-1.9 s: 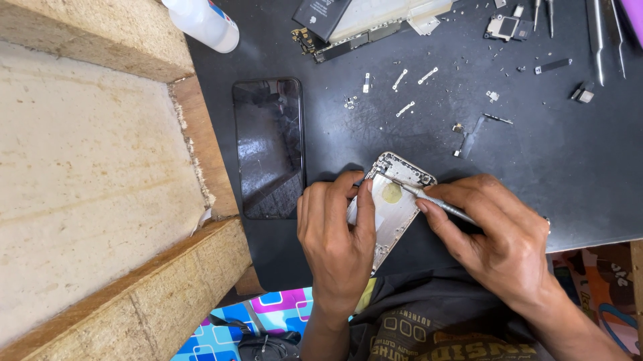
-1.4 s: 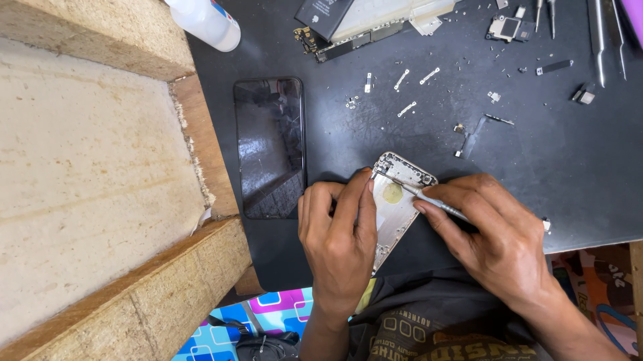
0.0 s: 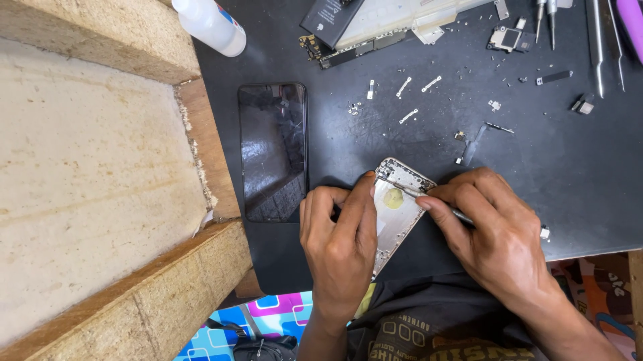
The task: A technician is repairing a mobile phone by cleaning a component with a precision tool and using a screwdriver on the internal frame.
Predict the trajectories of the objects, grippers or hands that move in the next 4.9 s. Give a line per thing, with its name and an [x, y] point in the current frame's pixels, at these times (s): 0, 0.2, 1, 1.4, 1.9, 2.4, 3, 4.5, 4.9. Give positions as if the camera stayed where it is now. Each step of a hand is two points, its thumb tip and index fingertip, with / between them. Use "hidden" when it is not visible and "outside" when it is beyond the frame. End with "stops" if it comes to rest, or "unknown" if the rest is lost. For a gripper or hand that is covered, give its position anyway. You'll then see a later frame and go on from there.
right hand: [424, 200]/[435, 196] [419, 199]/[436, 201] [415, 201]/[435, 203] [411, 204]/[433, 198] [414, 200]/[433, 194] [418, 201]/[430, 195] [418, 201]/[429, 191] [412, 204]/[429, 200] [411, 203]/[429, 198]

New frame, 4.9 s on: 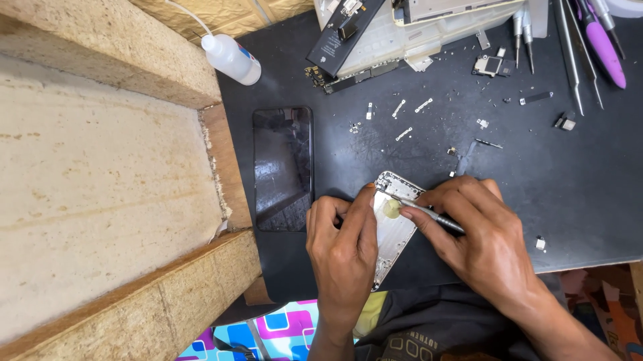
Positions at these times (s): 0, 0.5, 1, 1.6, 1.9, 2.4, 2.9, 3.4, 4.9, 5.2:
silver phone rear housing: [388, 229] [388, 230] [388, 229] [388, 230] [386, 230] [382, 228] [376, 225] [369, 224] [383, 221] [385, 219]
left hand: [367, 202]/[374, 185] [368, 203]/[375, 186] [368, 202]/[375, 185] [369, 202]/[374, 186] [371, 204]/[365, 190] [366, 204]/[360, 192] [353, 207]/[357, 196] [347, 212]/[347, 202] [362, 207]/[357, 204] [357, 210]/[358, 203]

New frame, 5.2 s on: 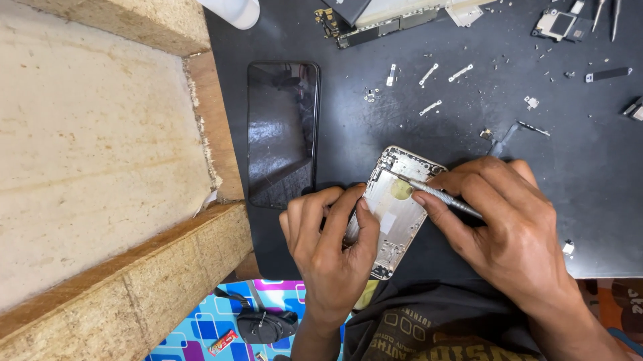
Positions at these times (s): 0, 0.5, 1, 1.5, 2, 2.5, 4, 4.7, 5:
silver precision screwdriver: [443, 197] [444, 197] [441, 196] [441, 198] [481, 196] [433, 223] stops
right hand: [419, 191]/[434, 188] [420, 190]/[435, 188] [418, 191]/[428, 184] [416, 193]/[435, 188] [446, 187]/[465, 189] [411, 223]/[425, 214] [416, 216]/[432, 214] [413, 219]/[429, 215] [413, 220]/[429, 216]

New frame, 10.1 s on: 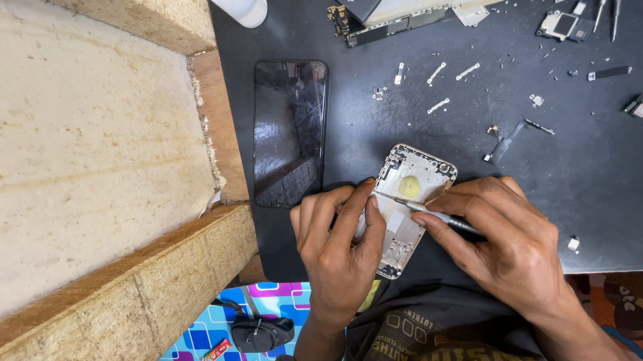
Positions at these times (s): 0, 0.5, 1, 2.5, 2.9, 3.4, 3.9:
left hand: [371, 196]/[373, 185] [372, 197]/[374, 185] [368, 196]/[376, 187] [369, 199]/[368, 195] [371, 201]/[368, 195] [373, 204]/[370, 198] [374, 207]/[374, 198]

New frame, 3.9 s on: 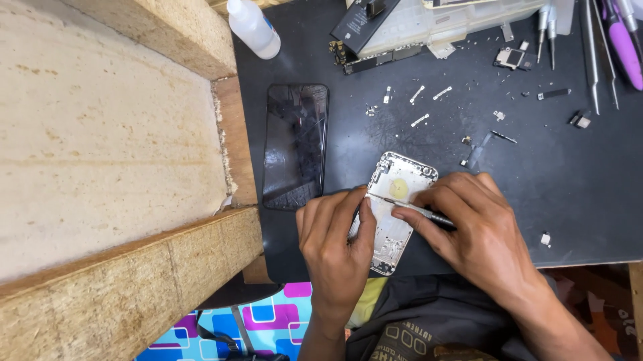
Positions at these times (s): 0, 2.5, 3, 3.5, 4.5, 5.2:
silver precision screwdriver: [422, 212] hidden outside [538, 146] [527, 146] [524, 145]

